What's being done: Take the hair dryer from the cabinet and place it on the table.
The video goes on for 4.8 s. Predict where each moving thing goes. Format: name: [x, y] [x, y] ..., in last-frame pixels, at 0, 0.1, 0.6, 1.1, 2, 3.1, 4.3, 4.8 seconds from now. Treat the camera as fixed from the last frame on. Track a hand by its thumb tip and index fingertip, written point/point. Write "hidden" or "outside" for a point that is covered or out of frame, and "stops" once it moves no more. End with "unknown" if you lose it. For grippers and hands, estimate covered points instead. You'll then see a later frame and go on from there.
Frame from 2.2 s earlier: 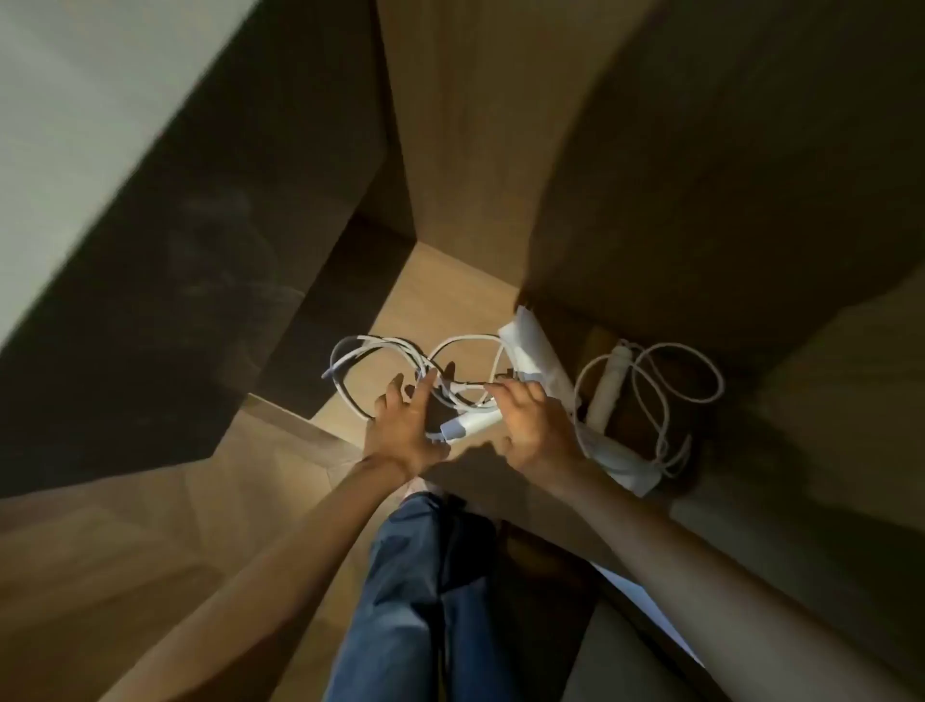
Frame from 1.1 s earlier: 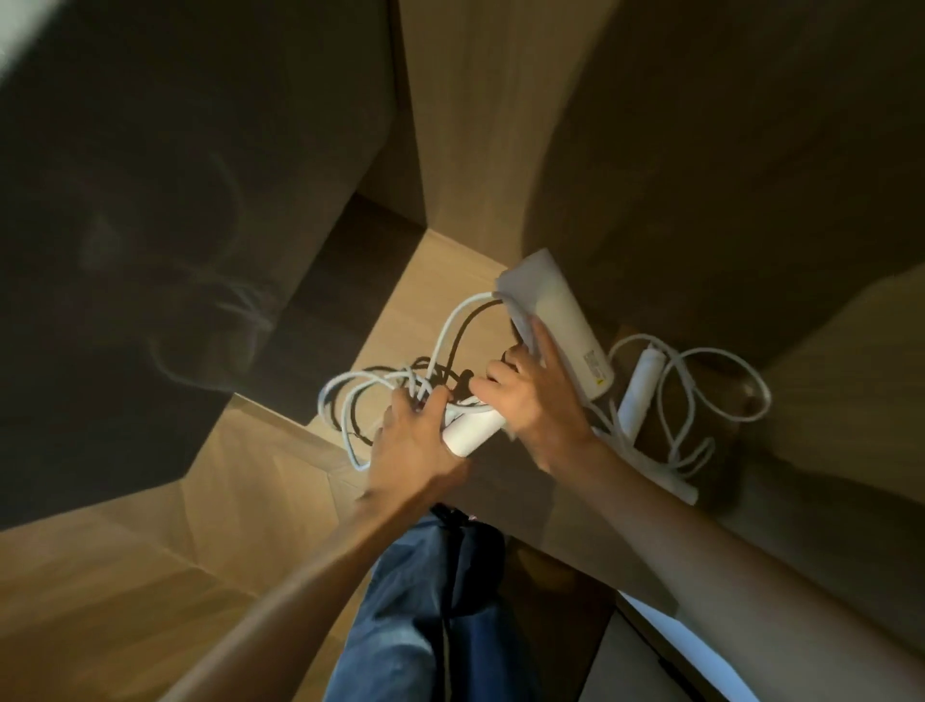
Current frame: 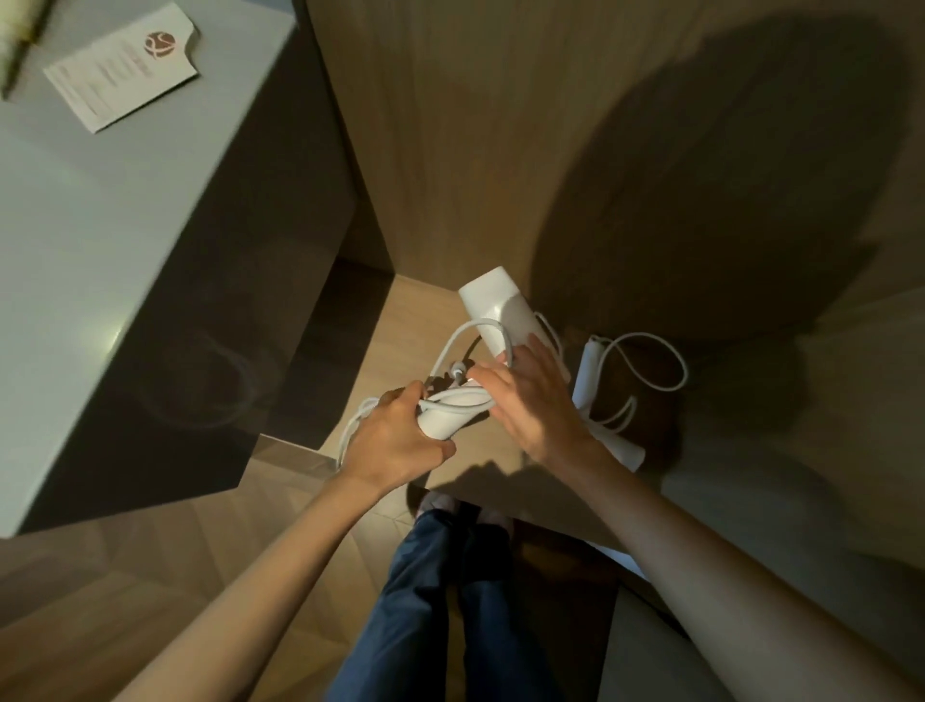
white hair dryer with nozzle and cord: [504, 321] [510, 316] [544, 205] [505, 270] hidden [653, 322] [682, 152] [549, 139]
left hand: [453, 446]/[439, 404] [465, 436]/[447, 394] [519, 428]/[488, 438] [429, 681]/[394, 631] outside [638, 634]/[595, 567] [738, 376]/[703, 349] [562, 334]/[549, 379]
right hand: [503, 402]/[480, 366] [511, 393]/[485, 359] [533, 366]/[511, 304] [736, 543]/[822, 504] unknown

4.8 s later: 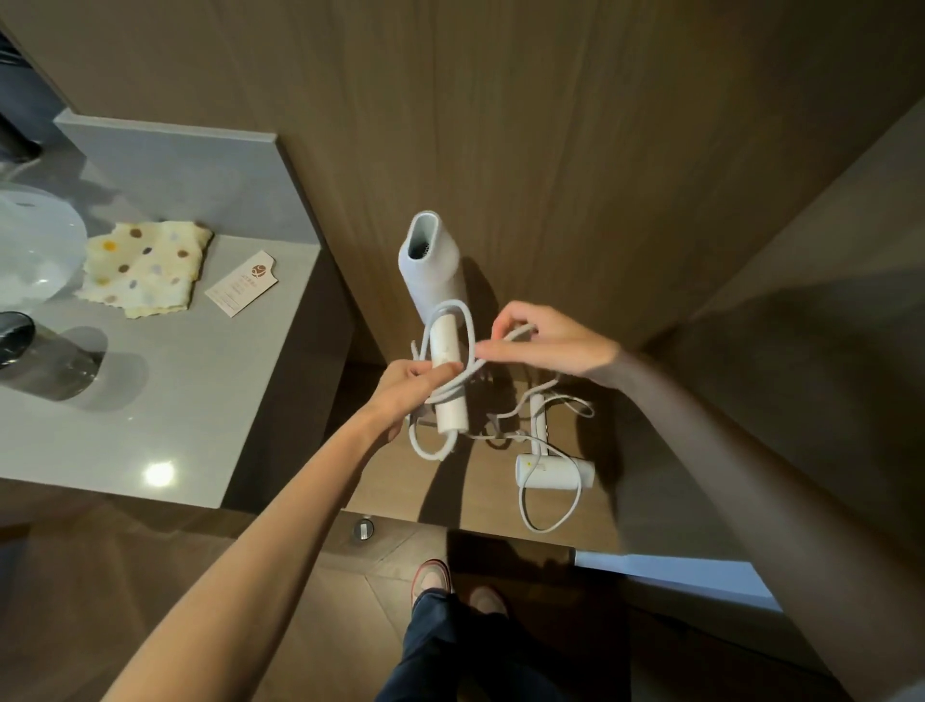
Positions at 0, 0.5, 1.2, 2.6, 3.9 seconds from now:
white hair dryer with nozzle and cord: [437, 294] [440, 302] [424, 349] [376, 368] outside
left hand: [461, 369]/[459, 390] [461, 387]/[460, 387] [437, 419]/[423, 421] [390, 486]/[385, 492] outside
right hand: [473, 351]/[486, 346] [581, 274]/[575, 308] [582, 353]/[571, 363] [443, 465]/[439, 471] outside

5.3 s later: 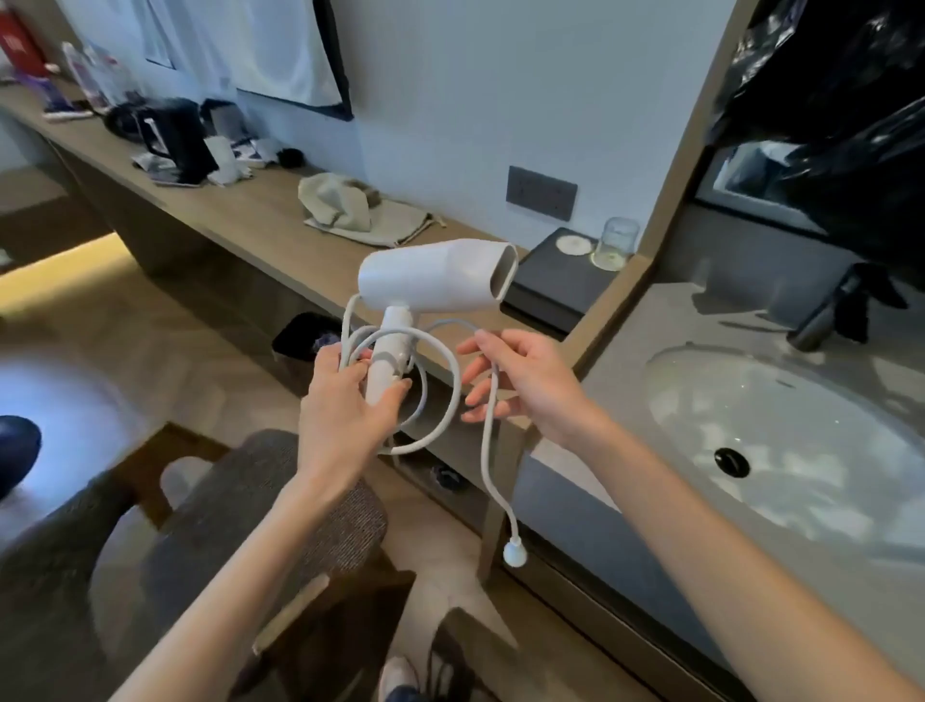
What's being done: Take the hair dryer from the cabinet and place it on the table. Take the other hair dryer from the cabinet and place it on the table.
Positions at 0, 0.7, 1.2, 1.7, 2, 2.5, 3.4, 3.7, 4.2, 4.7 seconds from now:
white hair dryer with nozzle and cord: [422, 287] [416, 195] [435, 221] [451, 246] [456, 258] [458, 264] [454, 256] stops
left hand: [405, 376]/[380, 362] [393, 224]/[384, 227] [419, 235]/[413, 235] [426, 250]/[416, 247] [432, 259]/[422, 255] [428, 269]/[419, 264] [415, 258]/[415, 245] [411, 257]/[415, 244] [472, 294]/[489, 270] [879, 535]/outside
right hand: [475, 335]/[456, 354] [435, 192]/[424, 204] [460, 210]/[451, 218] [472, 252]/[462, 256] [475, 272]/[468, 274] [471, 304]/[475, 298] [469, 260]/[472, 256] [463, 258]/[463, 256] [526, 300]/[523, 290] outside

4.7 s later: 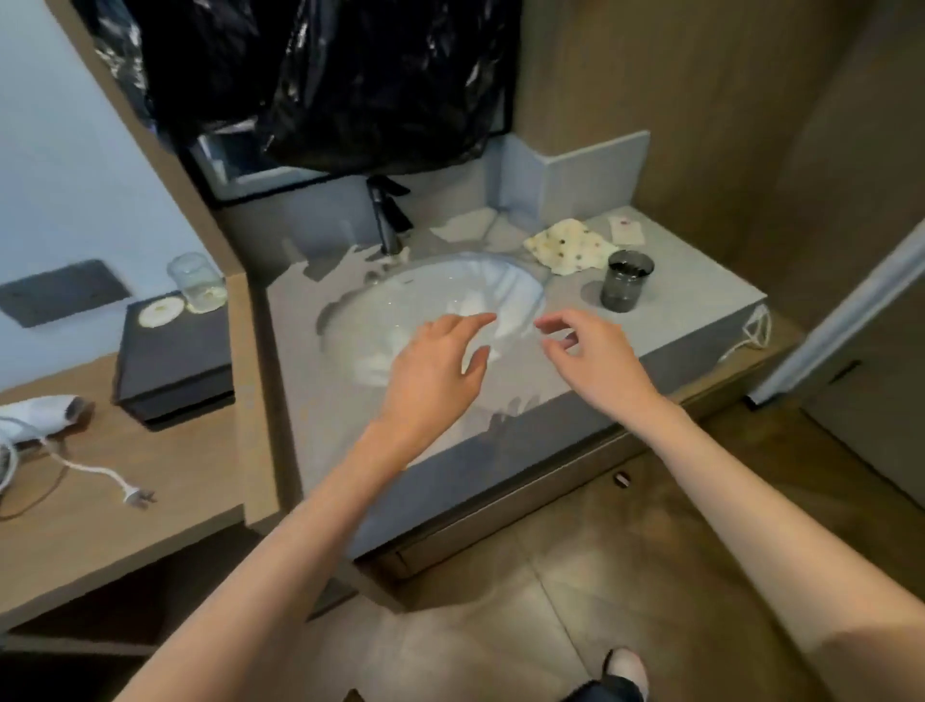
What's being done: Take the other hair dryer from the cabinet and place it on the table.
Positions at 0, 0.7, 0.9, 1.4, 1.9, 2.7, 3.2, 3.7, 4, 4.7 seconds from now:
white hair dryer with cord: hidden [739, 310] [739, 310] [739, 310] [739, 310] [734, 313] [734, 314] [742, 300] [761, 269] [893, 212]
left hand: [487, 344]/[494, 309] [874, 251]/[876, 229] [866, 249]/[863, 228] [806, 235]/[786, 220] [798, 270]/[757, 262] [752, 331]/[721, 327] [743, 329]/[721, 325] [745, 321]/[730, 307] [766, 289]/[750, 276] [908, 240]/[887, 223]
right hand: [542, 337]/[532, 320] [924, 283]/[909, 269] [916, 261]/[906, 249] [857, 229]/[847, 220] [823, 247]/[805, 241] [750, 322]/[724, 300] [755, 325]/[725, 306] [761, 310]/[736, 294] [778, 282]/[750, 263] [910, 235]/[874, 206]

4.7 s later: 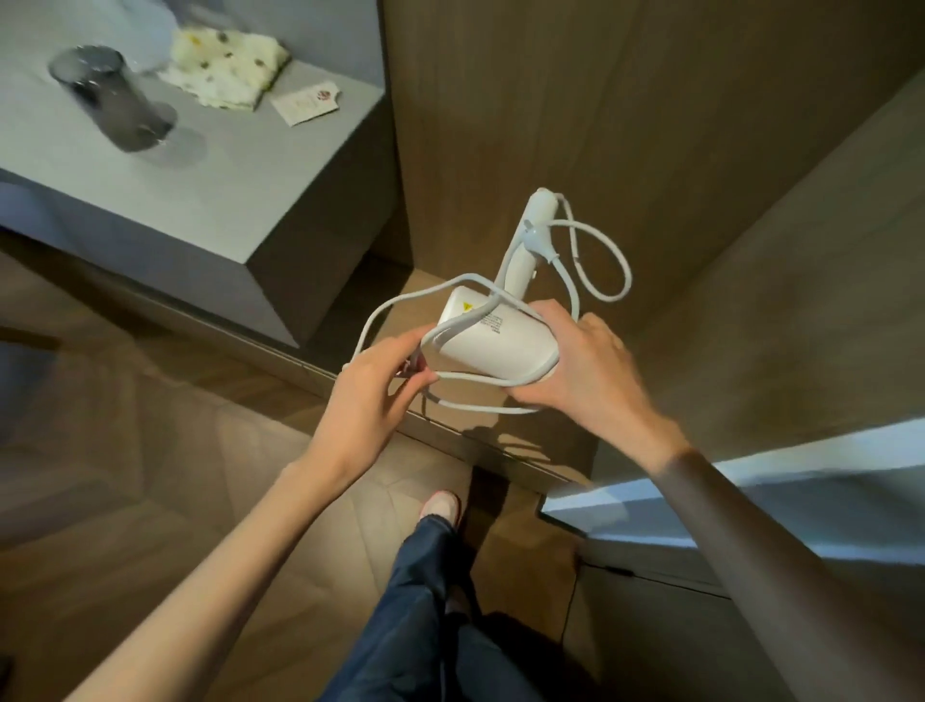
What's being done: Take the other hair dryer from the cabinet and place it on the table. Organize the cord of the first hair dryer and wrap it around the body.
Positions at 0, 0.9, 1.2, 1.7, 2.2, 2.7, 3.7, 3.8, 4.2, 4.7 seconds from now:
white hair dryer with cord: [500, 331] outside outside outside outside outside outside outside outside outside
left hand: [436, 374]/[443, 324] outside outside outside outside outside outside outside outside outside
right hand: [504, 392]/[521, 311] outside outside outside outside outside outside outside outside outside

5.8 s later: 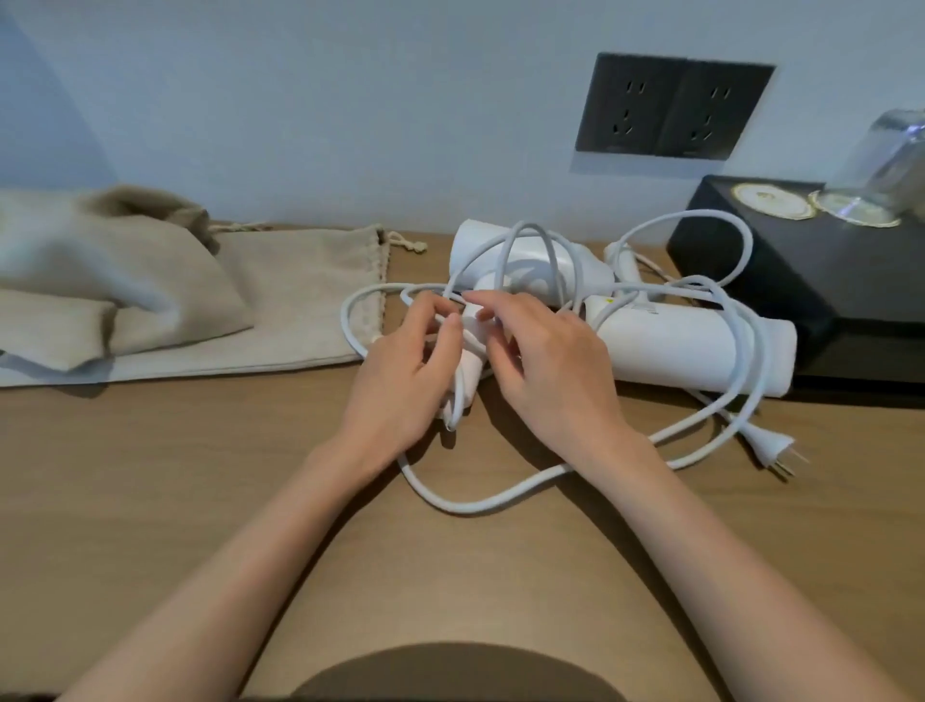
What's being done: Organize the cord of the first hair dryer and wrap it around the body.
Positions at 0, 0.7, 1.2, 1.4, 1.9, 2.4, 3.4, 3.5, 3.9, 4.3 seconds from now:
white hair dryer with nozzle and cord: [517, 268] [485, 305] [469, 309] [466, 307] [386, 266] [351, 196] [309, 232] [296, 231] [289, 226] [368, 239]
left hand: [457, 313]/[466, 324] [463, 437]/[490, 397] [354, 405]/[353, 352] [367, 417]/[360, 347] [343, 384]/[316, 305] [388, 214]/[277, 121] [347, 240]/[198, 143] [343, 238]/[196, 152] [330, 230]/[186, 157] [414, 254]/[282, 160]
right hand: [487, 327]/[470, 292] [491, 401]/[500, 351] [490, 406]/[504, 376] [477, 435]/[513, 404] [520, 415]/[509, 340] [569, 310]/[550, 242] [696, 205]/[665, 205] [683, 222]/[731, 202] [560, 251]/[533, 211] [618, 230]/[593, 288]

